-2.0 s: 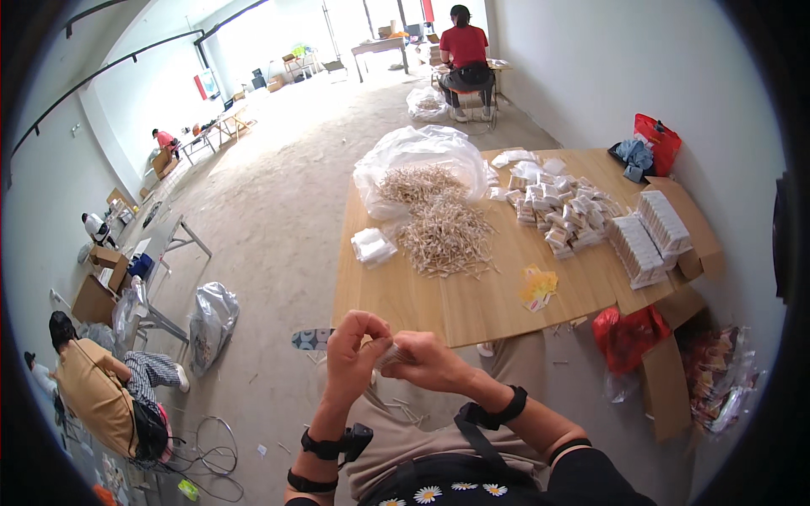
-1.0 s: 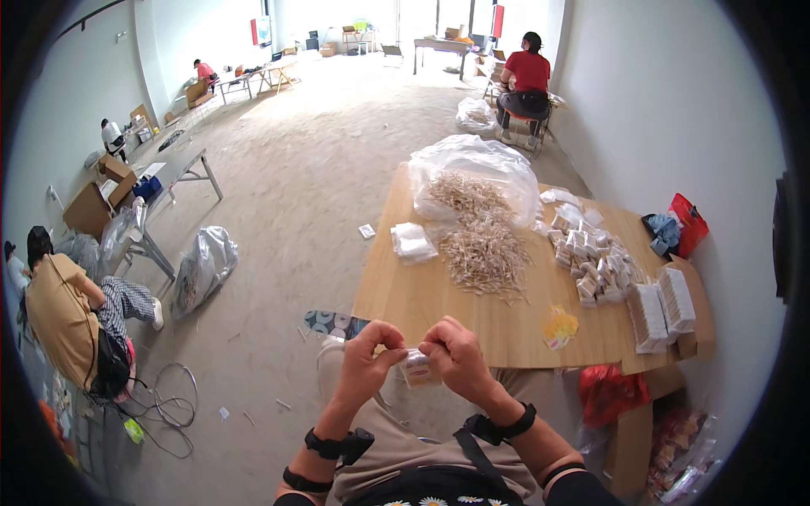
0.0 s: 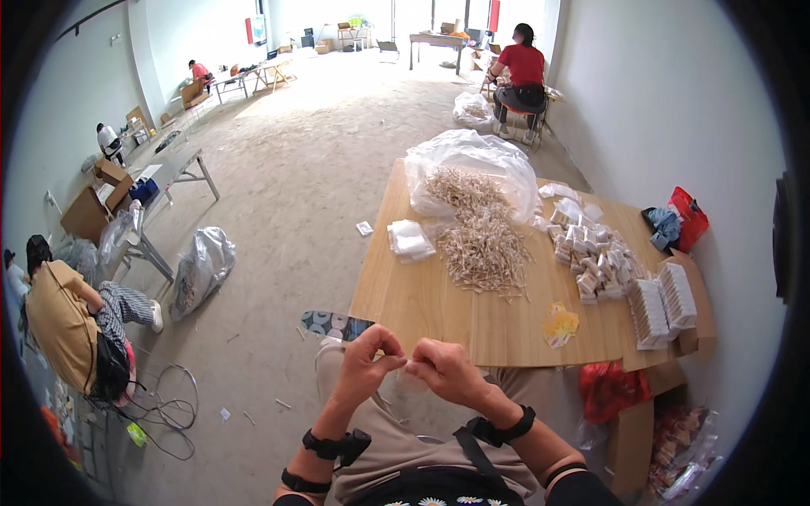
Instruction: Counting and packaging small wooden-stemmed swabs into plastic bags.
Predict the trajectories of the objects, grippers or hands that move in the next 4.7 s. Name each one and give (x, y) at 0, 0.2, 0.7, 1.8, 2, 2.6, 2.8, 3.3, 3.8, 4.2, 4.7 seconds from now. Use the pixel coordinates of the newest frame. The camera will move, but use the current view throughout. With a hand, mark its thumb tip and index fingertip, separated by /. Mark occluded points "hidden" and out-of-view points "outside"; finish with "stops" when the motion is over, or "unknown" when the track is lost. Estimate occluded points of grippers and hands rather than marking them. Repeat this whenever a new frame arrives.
clear bag filled with swabs, with yellow label: (411, 371) (416, 363) (423, 366) (491, 342) (497, 314) (489, 322) (488, 322) (487, 328) (491, 332) (473, 350) (462, 344)
left hand: (404, 359)/(397, 349) (410, 359)/(409, 346) (421, 371)/(429, 367) (416, 391)/(413, 388) (418, 390)/(416, 387) (420, 390)/(418, 386) (422, 389)/(419, 386) (431, 378)/(429, 372) (473, 344)/(469, 326) (469, 345)/(467, 339) (450, 346)/(450, 343)
right hand: (409, 366)/(422, 362) (415, 357)/(426, 357) (414, 372)/(416, 372) (496, 323)/(502, 340) (495, 300)/(503, 317) (488, 309)/(495, 323) (488, 309)/(495, 324) (499, 308)/(498, 326) (507, 315)/(498, 326) (497, 327)/(482, 348) (486, 351)/(495, 364)

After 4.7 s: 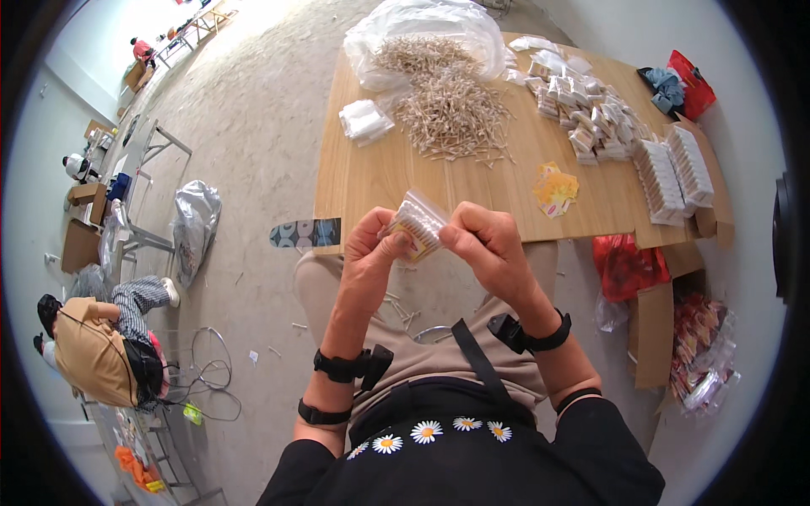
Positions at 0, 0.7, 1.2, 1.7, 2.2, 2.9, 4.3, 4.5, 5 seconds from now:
clear bag filled with swabs, with yellow label: (418, 228) (427, 237) (430, 245) (433, 251) (425, 232) (398, 247) (424, 233) (432, 253) (430, 248)
left hand: (403, 232)/(406, 228) (417, 241)/(416, 237) (422, 246)/(421, 244) (427, 252)/(426, 246) (413, 233)/(408, 222) (366, 210)/(383, 220) (431, 255)/(431, 230) (437, 276)/(442, 251) (420, 256)/(418, 252)
right hand: (446, 233)/(464, 248) (446, 231)/(464, 242) (434, 214)/(454, 236) (429, 229)/(443, 234) (423, 264)/(420, 242) (419, 270)/(416, 231) (438, 233)/(442, 227) (444, 232)/(463, 244) (452, 223)/(449, 250)

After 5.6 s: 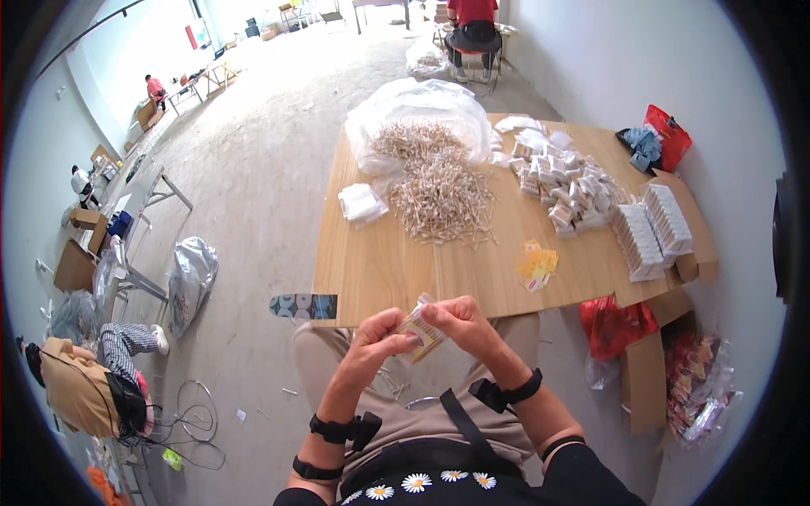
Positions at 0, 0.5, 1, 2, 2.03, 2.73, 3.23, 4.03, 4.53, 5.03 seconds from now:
clear bag filled with swabs, with yellow label: (419, 331) (424, 332) (491, 279) (483, 276) (483, 270) (480, 295) (472, 304) (483, 291) (478, 300) (488, 300)
left hand: (414, 339)/(410, 339) (418, 337)/(416, 336) (398, 335)/(397, 335) (403, 333)/(401, 334) (403, 333)/(402, 334) (440, 316)/(439, 291) (455, 291)/(463, 287) (456, 304)/(452, 291) (465, 294)/(463, 293) (463, 286)/(464, 288)
right hand: (424, 308)/(417, 330) (425, 315)/(445, 325) (493, 264)/(504, 280) (479, 261)/(492, 276) (481, 261)/(493, 276) (488, 279)/(495, 308) (478, 285)/(476, 308) (471, 295)/(493, 289) (471, 306)/(490, 294) (499, 273)/(490, 287)

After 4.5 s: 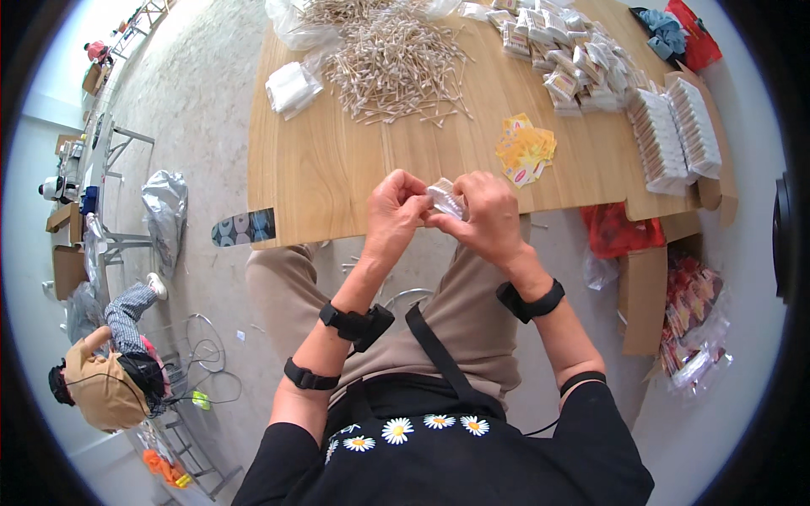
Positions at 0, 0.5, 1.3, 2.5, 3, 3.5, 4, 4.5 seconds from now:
clear bag filled with swabs, with yellow label: (445, 201) (455, 212) (448, 199) (434, 215) (458, 217) (519, 185) (582, 166) (606, 132)
left hand: (428, 194)/(426, 192) (415, 194)/(416, 196) (421, 195)/(428, 214) (437, 229)/(433, 218) (440, 219)/(446, 192) (417, 215)/(419, 198) (378, 213)/(378, 207) (338, 191)/(337, 185)
right hand: (435, 212)/(462, 194) (470, 171)/(459, 188) (483, 161)/(472, 181) (460, 189)/(451, 195) (474, 182)/(456, 186) (541, 160)/(531, 159) (581, 146)/(585, 155) (620, 123)/(626, 128)

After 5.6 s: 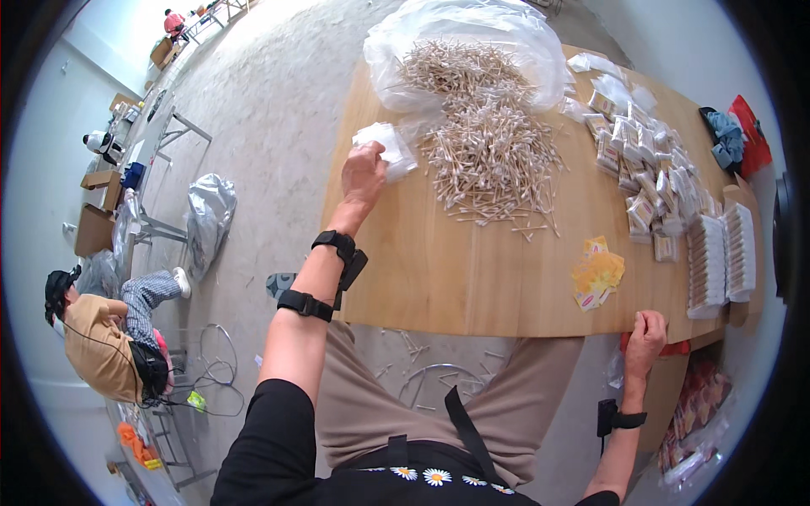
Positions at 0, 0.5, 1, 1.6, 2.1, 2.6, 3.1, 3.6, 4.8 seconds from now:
empty clear zip bag: (383, 148) (376, 152) (376, 294) (302, 336) (250, 309) (274, 307) (262, 306) (257, 296) (262, 283)
left hand: (379, 161)/(382, 151) (362, 155)/(363, 147) (367, 325)/(363, 312) (324, 350)/(322, 332) (253, 299)/(258, 303) (293, 311)/(289, 301) (276, 301)/(274, 301) (266, 292)/(268, 294) (265, 278)/(271, 280)
right hand: (642, 316)/(643, 315) (593, 293)/(594, 294) (393, 280)/(389, 290) (309, 325)/(313, 322) (354, 295)/(363, 297) (302, 306)/(311, 310) (331, 298)/(343, 298) (321, 296)/(332, 298) (329, 297)/(338, 297)

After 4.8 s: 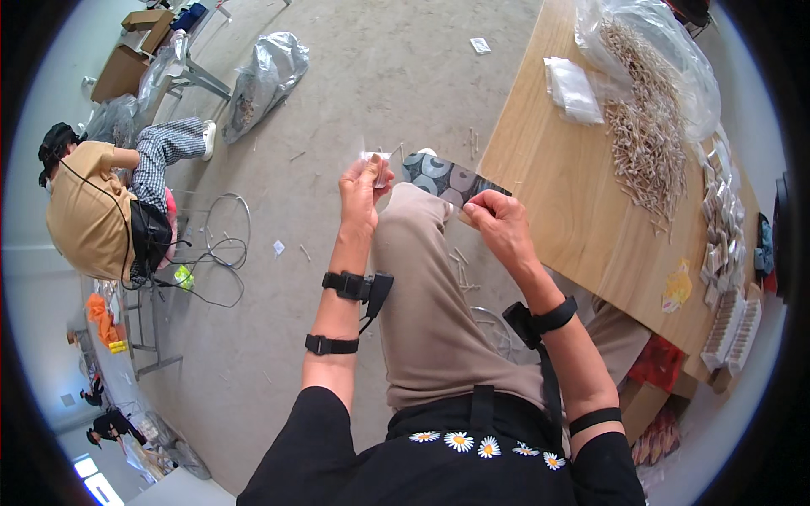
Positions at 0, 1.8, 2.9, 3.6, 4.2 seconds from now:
empty clear zip bag: (375, 159) (393, 149) (424, 161) (446, 181) (446, 181)
small bunch of wooden cotton swabs: hidden hidden hidden (633, 153) (619, 209)
left hand: (379, 154)/(382, 159) (411, 150)/(413, 154) (442, 163)/(433, 163) (449, 236)/(436, 222) (591, 238)/(603, 202)
right hand: (469, 206)/(472, 209) (471, 208)/(471, 209) (484, 218)/(482, 222) (614, 161)/(620, 154) (617, 217)/(619, 207)

